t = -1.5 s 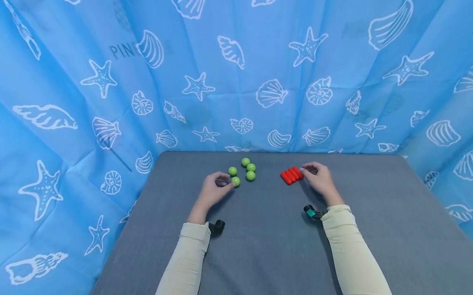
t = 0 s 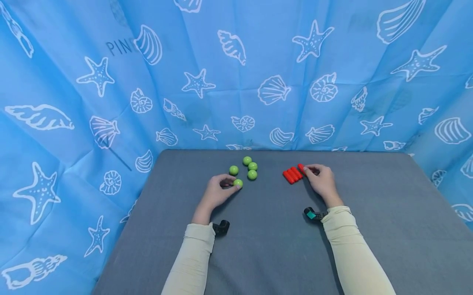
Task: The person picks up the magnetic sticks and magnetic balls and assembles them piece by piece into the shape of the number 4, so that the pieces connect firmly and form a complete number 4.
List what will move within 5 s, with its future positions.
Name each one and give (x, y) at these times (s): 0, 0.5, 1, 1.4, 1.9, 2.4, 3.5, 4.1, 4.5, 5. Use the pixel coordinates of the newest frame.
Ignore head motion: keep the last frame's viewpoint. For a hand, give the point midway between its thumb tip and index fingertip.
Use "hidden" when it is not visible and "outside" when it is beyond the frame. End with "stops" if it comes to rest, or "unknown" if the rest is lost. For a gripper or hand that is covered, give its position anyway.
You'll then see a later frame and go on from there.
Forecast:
green magnetic ball: (238, 184) (237, 187) (237, 190) (237, 191) (241, 193) (244, 195) (241, 196) stops
red magnetic stick: (302, 169) (305, 167) (283, 169) (265, 179) (256, 191) (254, 196) (251, 203) stops
left hand: (243, 183) (242, 187) (242, 190) (242, 191) (247, 194) stops
right hand: (310, 168) (312, 166) (291, 168) (272, 178) (261, 190) (260, 194) (255, 199) (262, 181) (258, 173) (255, 177)

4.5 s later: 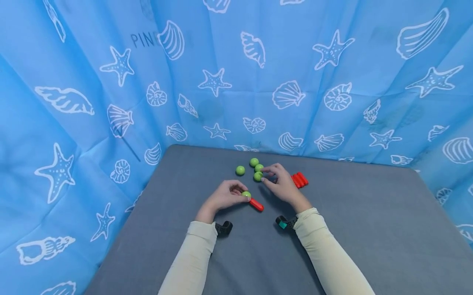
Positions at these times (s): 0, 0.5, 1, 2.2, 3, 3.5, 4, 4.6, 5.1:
red magnetic stick: (256, 205) (257, 205) (256, 205) (258, 202) (258, 197) (259, 194) (259, 195) (260, 196) (258, 203)
green magnetic ball: (258, 176) (259, 177) (261, 180) (270, 198) (271, 199) (271, 198) (271, 198) (272, 198) (269, 211)
right hand: (266, 175) (262, 178) (265, 178) (275, 196) stops

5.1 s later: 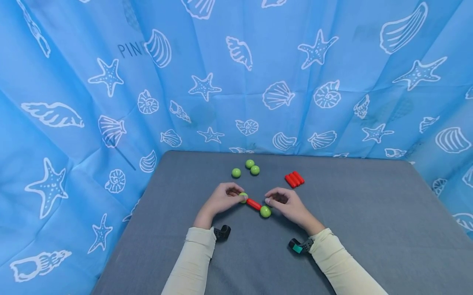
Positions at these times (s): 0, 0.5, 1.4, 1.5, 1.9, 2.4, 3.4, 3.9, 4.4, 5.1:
green magnetic ball: (265, 211) (264, 214) (264, 215) (264, 217) stops
red magnetic stick: (299, 178) (299, 178) (299, 178) (300, 178) (302, 179) (304, 178) (278, 202) (274, 210) stops
left hand: (250, 195) (251, 195) (252, 196) (253, 196) (257, 198) (257, 198) (256, 195) (256, 196) (256, 195) (261, 200)
right hand: (271, 199) (278, 192) (305, 182) (307, 183) (308, 182) (311, 179) (288, 200) (284, 205) stops

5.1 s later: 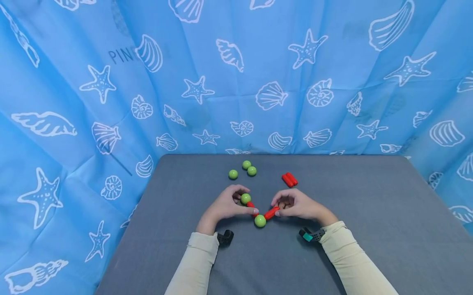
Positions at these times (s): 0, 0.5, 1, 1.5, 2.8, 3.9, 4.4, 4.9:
right hand: (280, 209) (279, 210) (278, 209) (278, 208) (273, 217) (270, 183) (261, 170) (255, 169)

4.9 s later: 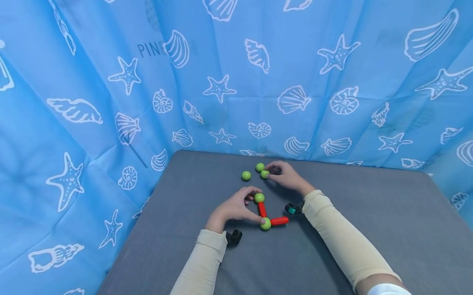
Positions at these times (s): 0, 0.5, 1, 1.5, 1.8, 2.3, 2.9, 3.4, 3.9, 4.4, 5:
green magnetic ball: (265, 175) (264, 176) (272, 185) (291, 207) (295, 211) (292, 214) (294, 217) stops
right hand: (270, 172) (269, 176) (278, 185) (298, 207) (302, 211) (300, 214) (300, 215) (301, 215) (301, 214) (308, 201) (310, 175)

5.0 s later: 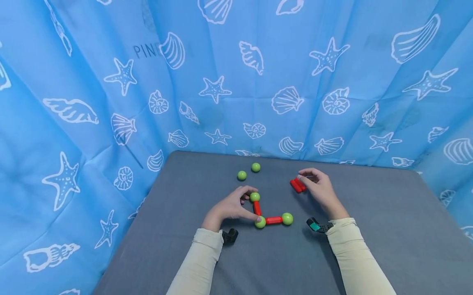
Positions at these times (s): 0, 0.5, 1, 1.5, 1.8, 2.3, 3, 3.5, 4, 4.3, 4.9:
red magnetic stick: (300, 184) (301, 183) (300, 183) (301, 183) (302, 183) (305, 182) (303, 181) (293, 185) (288, 199) (286, 202) (284, 204)
right hand: (304, 174) (304, 177) (306, 180) (306, 181) (307, 179) (311, 177) (308, 176) (299, 181) (293, 194) (291, 198) (290, 200)

